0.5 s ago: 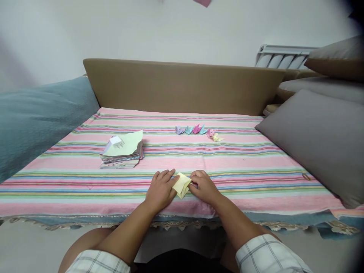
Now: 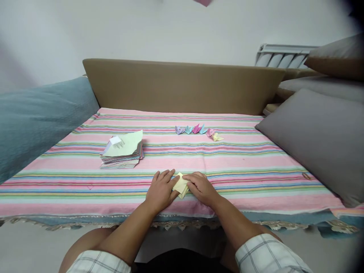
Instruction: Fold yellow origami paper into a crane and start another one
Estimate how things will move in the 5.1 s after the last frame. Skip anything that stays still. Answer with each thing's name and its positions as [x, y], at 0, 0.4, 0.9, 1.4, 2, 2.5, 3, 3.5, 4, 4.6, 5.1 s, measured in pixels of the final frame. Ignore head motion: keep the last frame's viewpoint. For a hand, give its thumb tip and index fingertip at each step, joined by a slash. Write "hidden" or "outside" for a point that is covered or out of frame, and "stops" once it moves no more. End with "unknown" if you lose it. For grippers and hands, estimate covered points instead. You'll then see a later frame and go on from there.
left hand: [176, 190]/[180, 177] [178, 193]/[180, 177] [180, 198]/[184, 185] [180, 201]/[184, 187] [180, 201]/[184, 187] [180, 201]/[184, 187] [176, 204]/[181, 190] [173, 200]/[177, 190] [180, 191]/[185, 184] stops
right hand: [188, 183]/[181, 178] [186, 184]/[185, 186] [187, 185]/[184, 183] [186, 182]/[180, 176] [189, 183]/[183, 180] [194, 182]/[185, 179] [186, 185]/[178, 173] [182, 189]/[178, 172] [180, 196]/[178, 172] [193, 184]/[188, 176] [187, 186]/[180, 171]

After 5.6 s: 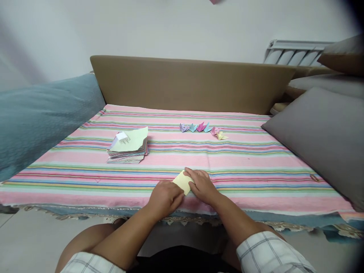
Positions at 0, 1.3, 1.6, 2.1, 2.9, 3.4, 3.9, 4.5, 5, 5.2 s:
right hand: [191, 183]/[184, 169] [200, 177]/[194, 172] [192, 182]/[184, 173] [191, 182]/[185, 171] [192, 182]/[185, 171] [192, 182]/[185, 171] [192, 182]/[185, 172] [192, 182]/[186, 173] [190, 183]/[186, 174] [186, 199]/[185, 177]

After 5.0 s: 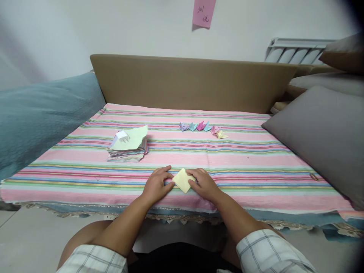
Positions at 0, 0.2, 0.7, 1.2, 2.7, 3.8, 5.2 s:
left hand: [173, 182]/[174, 178] [173, 182]/[173, 178] [174, 183]/[174, 178] [176, 183]/[174, 178] [172, 179]/[175, 180] [176, 194]/[187, 182] [178, 192]/[187, 184]
right hand: [189, 182]/[185, 172] [185, 197]/[184, 176] [186, 183]/[185, 180] [189, 175]/[189, 179] [189, 174]/[189, 178] [187, 184]/[187, 176] [193, 178]/[187, 166]

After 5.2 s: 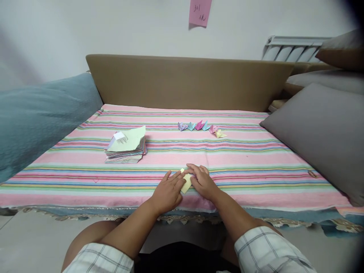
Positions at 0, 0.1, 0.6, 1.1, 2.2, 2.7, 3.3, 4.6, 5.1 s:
left hand: [178, 193]/[187, 184] [178, 193]/[187, 184] [178, 199]/[187, 186] [174, 202]/[181, 196] [181, 192]/[189, 181] [181, 193]/[188, 181] [178, 202]/[185, 196] [181, 188]/[182, 172] [181, 181]/[183, 176]
right hand: [192, 178]/[186, 166] [192, 179]/[185, 164] [190, 179]/[183, 163] [191, 181]/[183, 165] [190, 180]/[183, 166] [202, 179]/[192, 172] [193, 181]/[187, 171] [194, 181]/[187, 173] [188, 182]/[186, 176]

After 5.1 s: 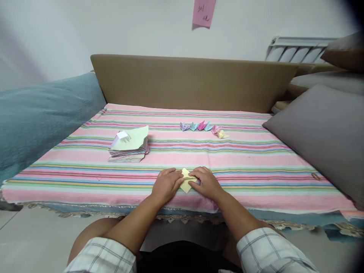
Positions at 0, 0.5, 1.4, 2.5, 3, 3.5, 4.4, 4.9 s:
left hand: [183, 180]/[184, 176] [184, 183]/[183, 171] [179, 173]/[178, 177] [181, 173]/[177, 180] [181, 171]/[179, 178] [180, 174]/[178, 177] [184, 175]/[180, 175] [185, 176]/[181, 166]
right hand: [190, 182]/[188, 176] [190, 177]/[187, 175] [190, 174]/[189, 174] [189, 172]/[190, 176] [190, 173]/[191, 174] [190, 174]/[191, 177] [193, 179]/[189, 178] [195, 178]/[190, 173]

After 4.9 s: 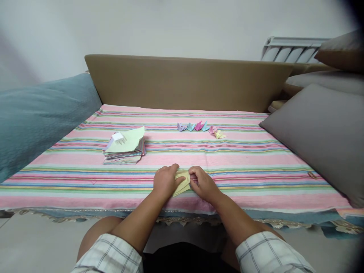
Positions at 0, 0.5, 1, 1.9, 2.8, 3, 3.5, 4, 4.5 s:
left hand: [182, 177]/[178, 168] [177, 176]/[177, 162] [183, 190]/[180, 182] [182, 191]/[180, 183] [179, 189]/[179, 188] [179, 188]/[179, 188] [182, 189]/[182, 189] [181, 187]/[182, 185] [180, 186]/[179, 180]
right hand: [192, 180]/[188, 174] [191, 182]/[182, 179] [189, 181]/[182, 172] [183, 182]/[179, 180] [183, 182]/[178, 175] [182, 182]/[179, 177] [183, 182]/[181, 181] [183, 182]/[180, 179] [182, 180]/[178, 175]

